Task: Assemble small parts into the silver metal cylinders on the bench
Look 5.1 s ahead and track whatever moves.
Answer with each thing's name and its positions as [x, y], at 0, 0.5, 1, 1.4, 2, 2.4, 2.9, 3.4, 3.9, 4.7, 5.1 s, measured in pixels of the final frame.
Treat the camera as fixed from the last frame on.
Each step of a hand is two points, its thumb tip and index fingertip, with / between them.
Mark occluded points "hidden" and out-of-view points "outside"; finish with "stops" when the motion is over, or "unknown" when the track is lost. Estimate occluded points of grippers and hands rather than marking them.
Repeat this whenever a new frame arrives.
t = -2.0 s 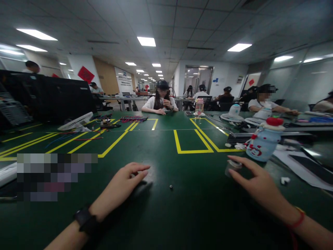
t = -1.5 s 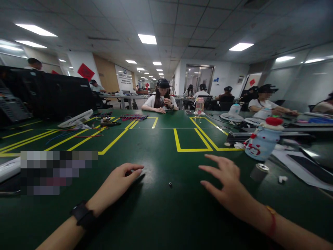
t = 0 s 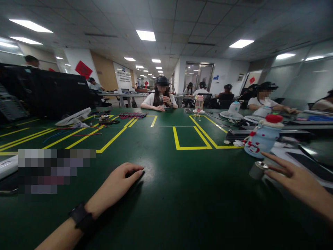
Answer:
silver metal cylinder: [258, 170] [181, 176] [181, 172] [180, 173] [181, 175] [247, 167] [257, 171] [257, 171] [257, 171] [235, 166] [178, 177]
small dark metal part: [263, 164] [234, 165] [204, 165] [179, 166] [174, 177] [172, 182] [172, 182] hidden hidden hidden hidden
left hand: [143, 170]/[145, 169] [142, 170]/[145, 170] [181, 165]/[183, 167] [177, 163]/[179, 165] [172, 178]/[174, 176] [142, 169]/[142, 170] [140, 171]/[141, 174] [141, 171]/[142, 175] stops
right hand: [265, 167]/[261, 157] [186, 180]/[179, 162] [181, 183]/[181, 163] [184, 182]/[179, 166] [182, 184]/[177, 166] [244, 172]/[244, 158] [188, 183]/[183, 173] [257, 160]/[258, 158] [264, 163]/[265, 165] [239, 170]/[233, 155] [180, 187]/[172, 164]

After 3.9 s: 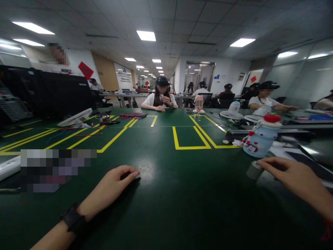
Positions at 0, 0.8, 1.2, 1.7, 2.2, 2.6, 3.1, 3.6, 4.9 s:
silver metal cylinder: [254, 170] [233, 165] [176, 176] [176, 175] [183, 174] [248, 172] [249, 172] [249, 172] [177, 177]
small dark metal part: hidden hidden hidden [176, 165] [168, 181] [168, 183] [168, 183] hidden [176, 173]
left hand: [139, 171]/[140, 175] [140, 172]/[141, 175] [141, 171]/[143, 174] [174, 163]/[177, 167] [166, 180]/[170, 175] [139, 169]/[143, 166] [142, 172]/[145, 171] [144, 171]/[146, 172] [152, 171]/[153, 170]
right hand: [261, 163]/[262, 164] [236, 169]/[231, 155] [178, 185]/[170, 163] [176, 186]/[175, 167] [187, 181]/[183, 164] [247, 175]/[247, 162] [175, 189]/[172, 181] [251, 165]/[250, 163] [178, 185]/[172, 166]

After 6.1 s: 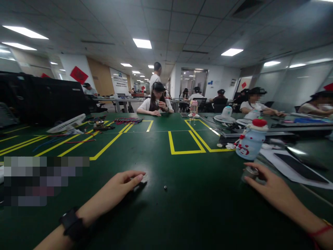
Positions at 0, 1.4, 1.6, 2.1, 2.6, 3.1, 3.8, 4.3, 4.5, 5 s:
silver metal cylinder: [249, 174] [249, 175] [249, 175] [196, 174] [174, 179] [174, 181] [254, 173] stops
small dark metal part: [165, 187] [165, 187] [165, 187] [170, 181] [174, 176] [168, 188] [166, 189] [208, 179] [223, 175] [257, 167]
left hand: [142, 175]/[145, 174] [144, 180]/[146, 182] [144, 180]/[145, 182] [144, 180]/[145, 181] [171, 173]/[172, 172] [167, 188]/[169, 187] [141, 177]/[141, 176] [139, 178]/[140, 181] stops
right hand: [245, 175]/[245, 163] [253, 165]/[252, 167] [257, 170]/[250, 160] [203, 176]/[196, 162] [174, 188]/[175, 163] [177, 190]/[174, 174] [239, 174]/[245, 156] [196, 175]/[194, 174] [246, 162]/[248, 160] [259, 163]/[260, 164]

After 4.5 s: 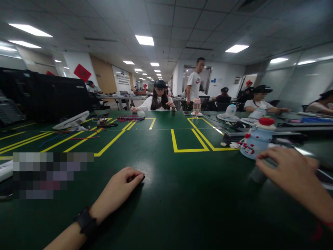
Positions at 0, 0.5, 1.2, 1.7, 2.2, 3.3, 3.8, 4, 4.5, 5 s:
silver metal cylinder: [258, 174] [258, 174] [261, 174] [178, 182] [179, 181] [260, 173] [260, 173] [260, 173] [260, 173] [251, 169]
small dark metal part: [228, 174] [264, 167] hidden hidden [172, 172] [168, 189] hidden hidden hidden hidden
left hand: [145, 174]/[145, 177] [144, 175]/[144, 177] [145, 174]/[145, 176] [148, 176]/[150, 175] [173, 174]/[175, 177] [151, 169]/[152, 167] [152, 170]/[154, 173] stops
right hand: [253, 161]/[255, 160] [267, 163]/[267, 164] [264, 173]/[259, 162] [181, 191]/[173, 170] [182, 191]/[180, 168] [219, 182]/[216, 166] [225, 161]/[225, 159] [262, 164]/[263, 162] [265, 166]/[265, 166] [253, 169]/[250, 160]

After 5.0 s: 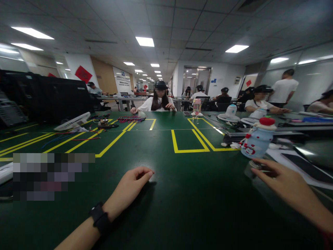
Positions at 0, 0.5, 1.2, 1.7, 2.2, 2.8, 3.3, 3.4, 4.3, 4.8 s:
silver metal cylinder: [252, 169] [176, 178] [178, 178] [198, 170] hidden hidden [254, 169] [254, 169] [175, 174] [178, 176]
small dark metal part: hidden [176, 173] [172, 164] [169, 185] [169, 185] hidden hidden hidden hidden [171, 178]
left hand: [154, 170]/[156, 175] [162, 174]/[163, 171] [171, 167]/[173, 167] [158, 173]/[162, 167] [151, 169]/[154, 171] [151, 170]/[155, 174] [152, 171]/[155, 174] [152, 171]/[155, 174] [175, 168]/[177, 167] [171, 175]/[173, 177]
right hand: [254, 170]/[251, 160] [179, 187]/[174, 166] [179, 187]/[178, 166] [201, 174]/[199, 160] [233, 171]/[237, 154] [236, 158]/[235, 156] [257, 162]/[253, 159] [255, 165]/[251, 158] [174, 184]/[175, 165] [179, 183]/[176, 169]

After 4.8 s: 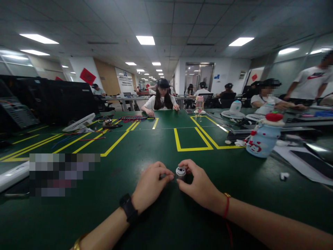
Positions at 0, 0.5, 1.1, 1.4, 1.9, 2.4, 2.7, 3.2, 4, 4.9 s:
silver metal cylinder: [181, 174] [247, 160] [258, 166] [258, 166] [258, 166] [232, 159] [179, 174] [182, 173] hidden [255, 166]
left hand: [174, 173]/[176, 175] [149, 166]/[152, 165] [150, 170]/[152, 172] [150, 170]/[152, 172] [152, 171]/[154, 173] [152, 171]/[154, 174] [156, 171]/[159, 171] [173, 172]/[175, 171] [153, 170]/[155, 167] [154, 173]/[157, 172]
right hand: [182, 181]/[179, 168] [243, 161]/[242, 150] [174, 184]/[172, 178] [230, 152]/[230, 150] [260, 156]/[262, 158] [233, 159]/[230, 148] [179, 184]/[174, 159] [184, 181]/[180, 165] [231, 169]/[235, 150] [256, 155]/[257, 158]

